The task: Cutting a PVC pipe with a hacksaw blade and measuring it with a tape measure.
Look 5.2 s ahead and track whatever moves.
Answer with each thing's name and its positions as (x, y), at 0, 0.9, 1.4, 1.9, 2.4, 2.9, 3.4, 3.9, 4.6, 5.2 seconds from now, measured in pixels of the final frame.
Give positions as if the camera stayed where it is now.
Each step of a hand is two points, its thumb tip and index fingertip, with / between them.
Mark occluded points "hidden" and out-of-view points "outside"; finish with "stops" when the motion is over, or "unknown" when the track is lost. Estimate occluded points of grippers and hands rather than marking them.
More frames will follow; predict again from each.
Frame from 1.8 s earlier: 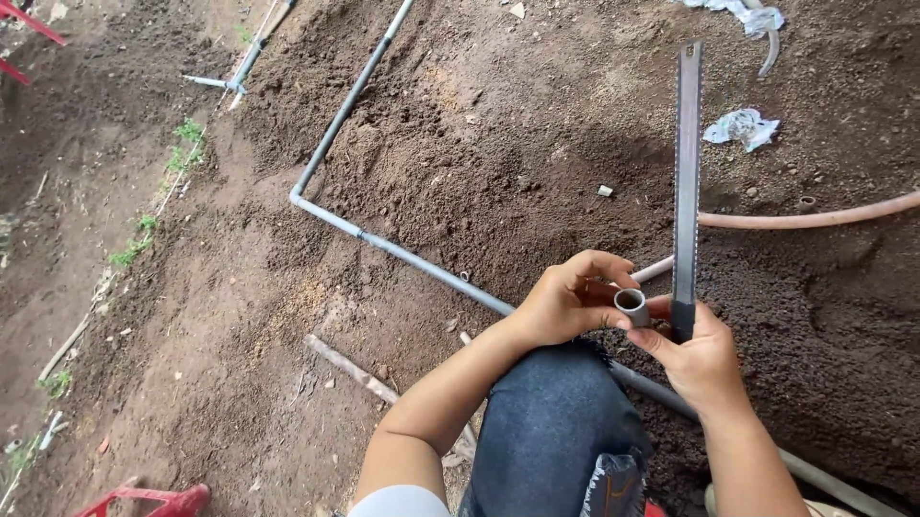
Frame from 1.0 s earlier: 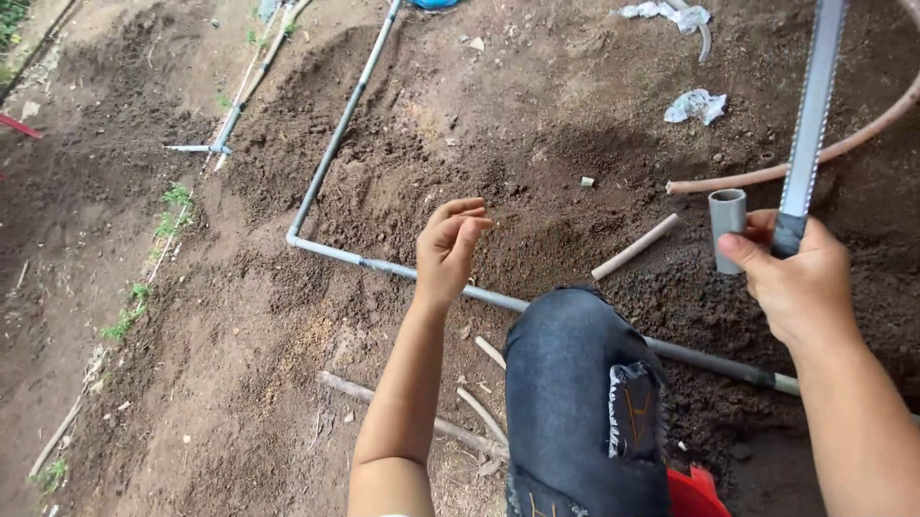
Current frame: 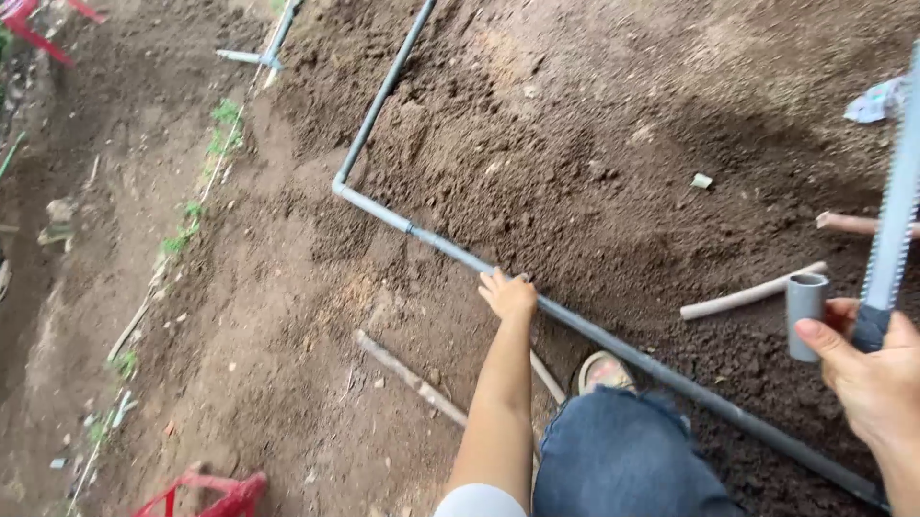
hacksaw blade with taped handle: (897, 201) (828, 197) (819, 198) (793, 215) (786, 237) (776, 243) (811, 258) (818, 264) (896, 312) (909, 303)
short grey PVC pipe piece: (805, 316) (757, 300) (750, 299) (733, 312) (726, 335) (718, 339) (744, 352) (744, 356) (792, 389) (804, 365)
thin grey PVC ring offcut: (525, 277) (525, 277) (525, 277) (525, 277) (525, 277) (542, 270) (560, 263) (632, 229) (906, 223) (898, 272)
long grey PVC pipeline with elbow: (413, 230) (413, 230) (411, 225) (405, 235) (390, 252) stops
left hand: (525, 283)/(523, 278) (528, 280)/(525, 279) (538, 293)/(523, 288) (534, 303)/(523, 301) (507, 309)/(501, 308) (544, 328)/(531, 328) (560, 280)/(556, 274) (600, 253)/(604, 247) (693, 195)/(700, 233) (726, 236)/(742, 251)
right hand: (812, 330)/(833, 309) (763, 309)/(771, 296) (755, 309)/(763, 295) (737, 322)/(744, 307) (730, 343)/(740, 331) (723, 349)/(732, 334) (748, 363)/(757, 351) (750, 366)/(758, 354) (798, 398)/(805, 388) (799, 359)/(818, 364)

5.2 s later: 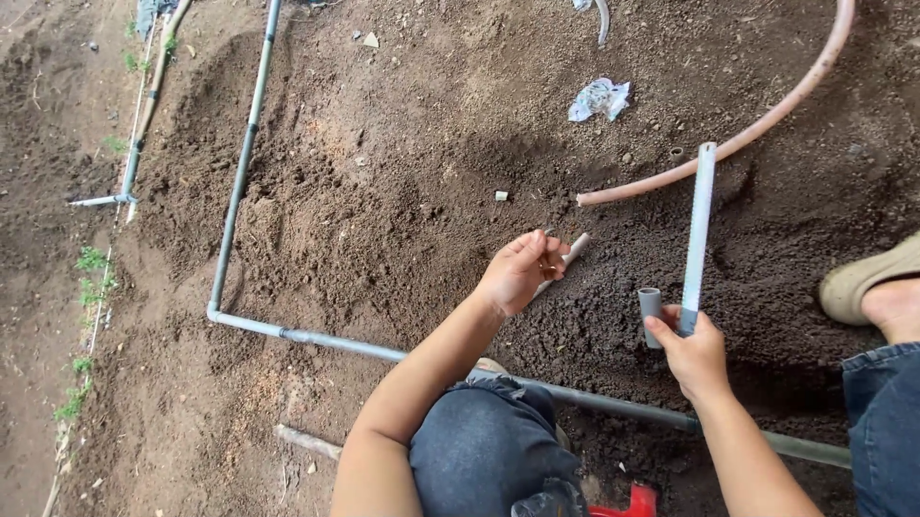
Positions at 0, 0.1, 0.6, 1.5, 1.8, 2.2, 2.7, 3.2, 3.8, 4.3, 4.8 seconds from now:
hacksaw blade with taped handle: (699, 238) (683, 234) (671, 219) (638, 175) (631, 170) (645, 162) (679, 153) (680, 179) (662, 211) (694, 201) (720, 198)
short grey PVC pipe piece: (651, 316) (643, 310) (642, 286) (603, 268) (596, 272) (603, 276) (606, 288) (609, 338) (605, 360) (608, 361) (618, 368)
thin grey PVC ring offcut: (548, 247) (551, 252) (537, 252) (552, 259) (555, 256) (559, 255) (574, 275) (603, 315) (599, 330) (591, 318) (597, 335)
left hand: (538, 233)/(555, 240) (539, 232)/(553, 253) (530, 241)/(551, 249) (530, 240)/(547, 262) (537, 244)/(550, 256) (556, 259)/(564, 261) (571, 294)/(572, 279) (606, 368)/(604, 326) (606, 368)/(591, 351) (597, 349)/(592, 355) (591, 390)/(618, 361)
right hand: (642, 312)/(663, 311) (631, 307)/(655, 304) (636, 297)/(654, 290) (604, 268)/(614, 258) (598, 276)/(607, 262) (601, 284)/(613, 263) (597, 307)/(617, 274) (603, 343)/(627, 325) (592, 363)/(612, 346) (595, 369)/(619, 344) (603, 374)/(626, 340)

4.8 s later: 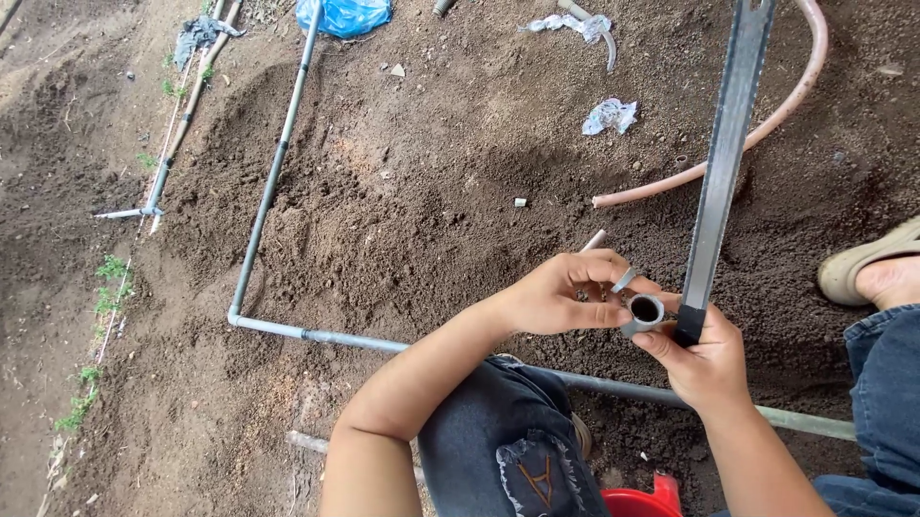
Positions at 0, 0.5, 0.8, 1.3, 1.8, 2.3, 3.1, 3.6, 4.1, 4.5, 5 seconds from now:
hacksaw blade with taped handle: (722, 169) (711, 174) (685, 186) (644, 206) (631, 216) (665, 201) (686, 212) (709, 196) (722, 197) stops
short grey PVC pipe piece: (643, 313) (641, 329) (638, 338) (636, 358) (638, 362) (631, 348) (639, 342) (658, 326) (665, 326) stops
thin grey PVC ring offcut: (625, 279) (625, 288) (612, 289) (607, 305) (605, 311) (605, 295) (596, 278) hidden hidden hidden hidden
left hand: (625, 318)/(647, 293) (627, 331)/(651, 301) (625, 326)/(635, 306) (611, 332)/(604, 329) (603, 332)/(592, 323) (605, 313)/(599, 307) (612, 315)/(615, 302) unknown
right hand: (626, 332)/(645, 300) (639, 349)/(651, 317) (655, 352)/(651, 329) (654, 361)/(637, 328) (655, 363)/(633, 333) (647, 358)/(639, 329) (653, 355)/(649, 329) (669, 339)/(671, 304) (675, 342)/(676, 308) stops

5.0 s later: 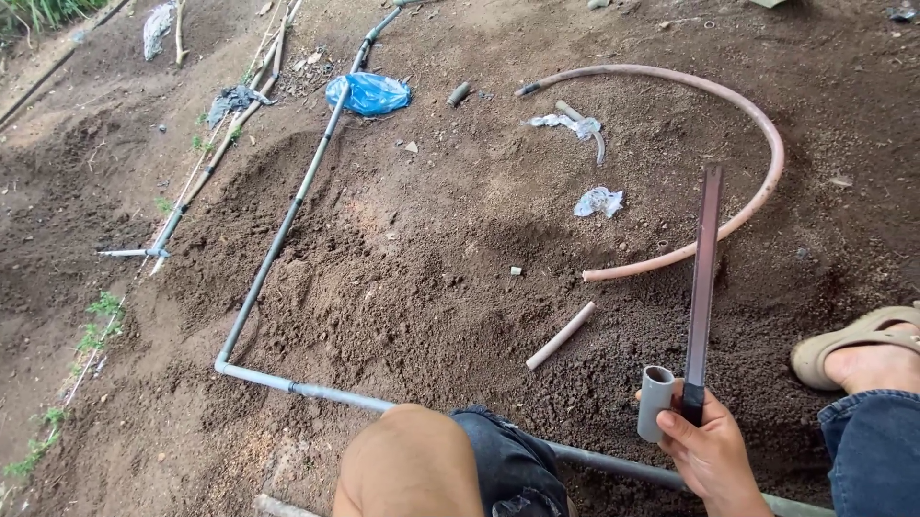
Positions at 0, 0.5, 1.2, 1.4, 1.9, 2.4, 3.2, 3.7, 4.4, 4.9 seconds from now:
hacksaw blade with taped handle: (704, 292) (706, 305) (712, 308) (713, 305) (708, 312) (698, 309) (708, 301) (742, 216) (721, 228) (703, 243)
short grey PVC pipe piece: (655, 402) (659, 410) (665, 412) (665, 407) (660, 411) (653, 407) (657, 397) (659, 325) (644, 323) (645, 343)
thin grey PVC ring offcut: hidden hidden (612, 342) (611, 350) (612, 357) (614, 349) (599, 335) (603, 290) (633, 294) (638, 297)
right hand: (665, 418)/(666, 385) (669, 428)/(670, 396) (675, 426)/(672, 399) (675, 423)/(671, 396) (670, 425)/(666, 397) (665, 421)/(661, 395) (667, 412)/(663, 386) (662, 343)/(663, 322) (641, 333)/(657, 317) (644, 346)/(656, 335)

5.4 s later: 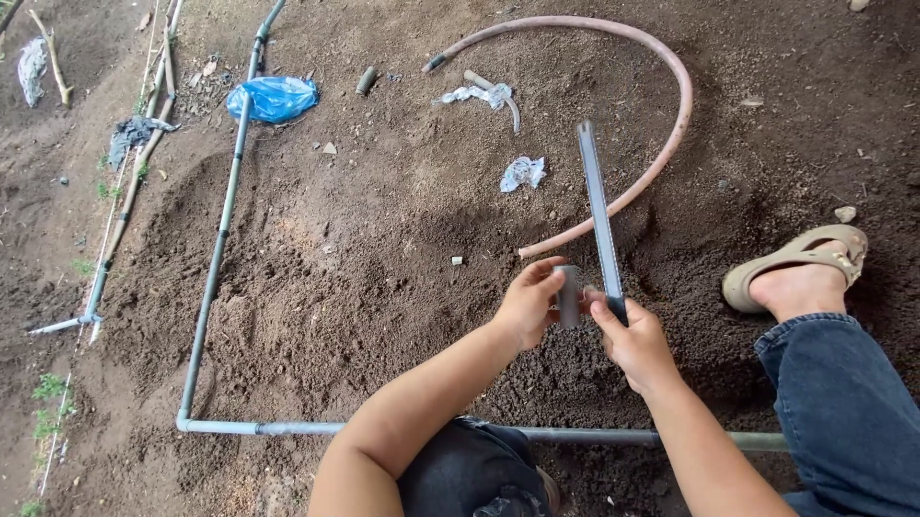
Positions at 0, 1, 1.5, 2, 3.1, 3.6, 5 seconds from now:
hacksaw blade with taped handle: (601, 223) (631, 320) stops
short grey PVC pipe piece: (568, 296) (545, 327) (534, 295) (568, 312) (612, 353) (574, 302) (590, 332)
orange and black tape measure: hidden hidden hidden hidden (641, 394) (745, 336) (753, 286)
left hand: (561, 267)/(560, 257) (571, 313)/(578, 305) (544, 306)/(547, 271) (585, 315)/(586, 280) (621, 385)/(622, 345) (592, 329)/(605, 297) (599, 332)/(611, 316)
right hand: (595, 306)/(591, 302) outside unknown

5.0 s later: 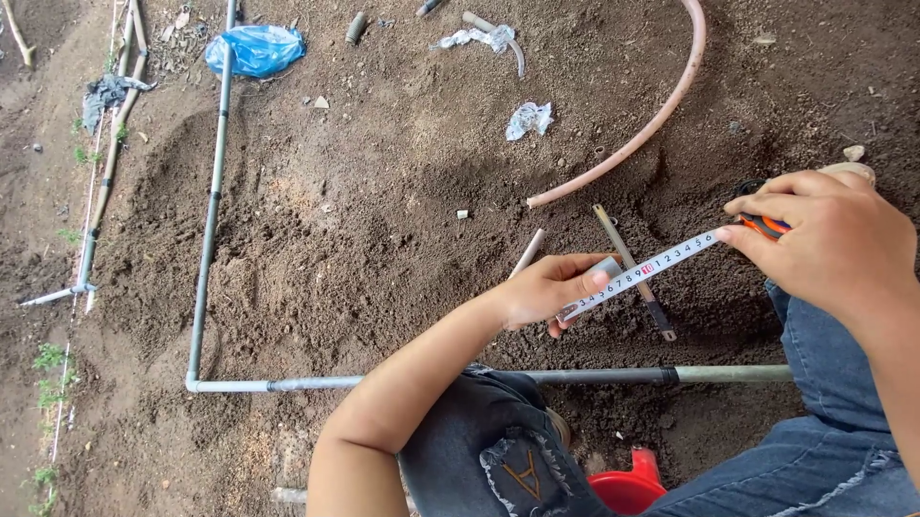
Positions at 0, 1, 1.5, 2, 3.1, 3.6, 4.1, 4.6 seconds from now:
short grey PVC pipe piece: (595, 279) (593, 283) (594, 283) (592, 282) (551, 239) (550, 245) (577, 232) (590, 230)
orange and black tape measure: (765, 223) (763, 221) (763, 218) (761, 216) (724, 333) outside hidden hidden
left hand: (606, 277)/(616, 262) (607, 300)/(615, 274) (606, 300)/(616, 273) (602, 294)/(621, 278) (555, 223)/(554, 211) (557, 228)/(554, 207) (592, 225)/(568, 204) (583, 225)/(561, 223)
right hand: (734, 229)/(745, 207) (732, 230)/(748, 207) (732, 227)/(750, 203) (729, 224)/(743, 199) (750, 285)/(707, 298) outside (840, 181)/(820, 151) (822, 186)/(823, 165)

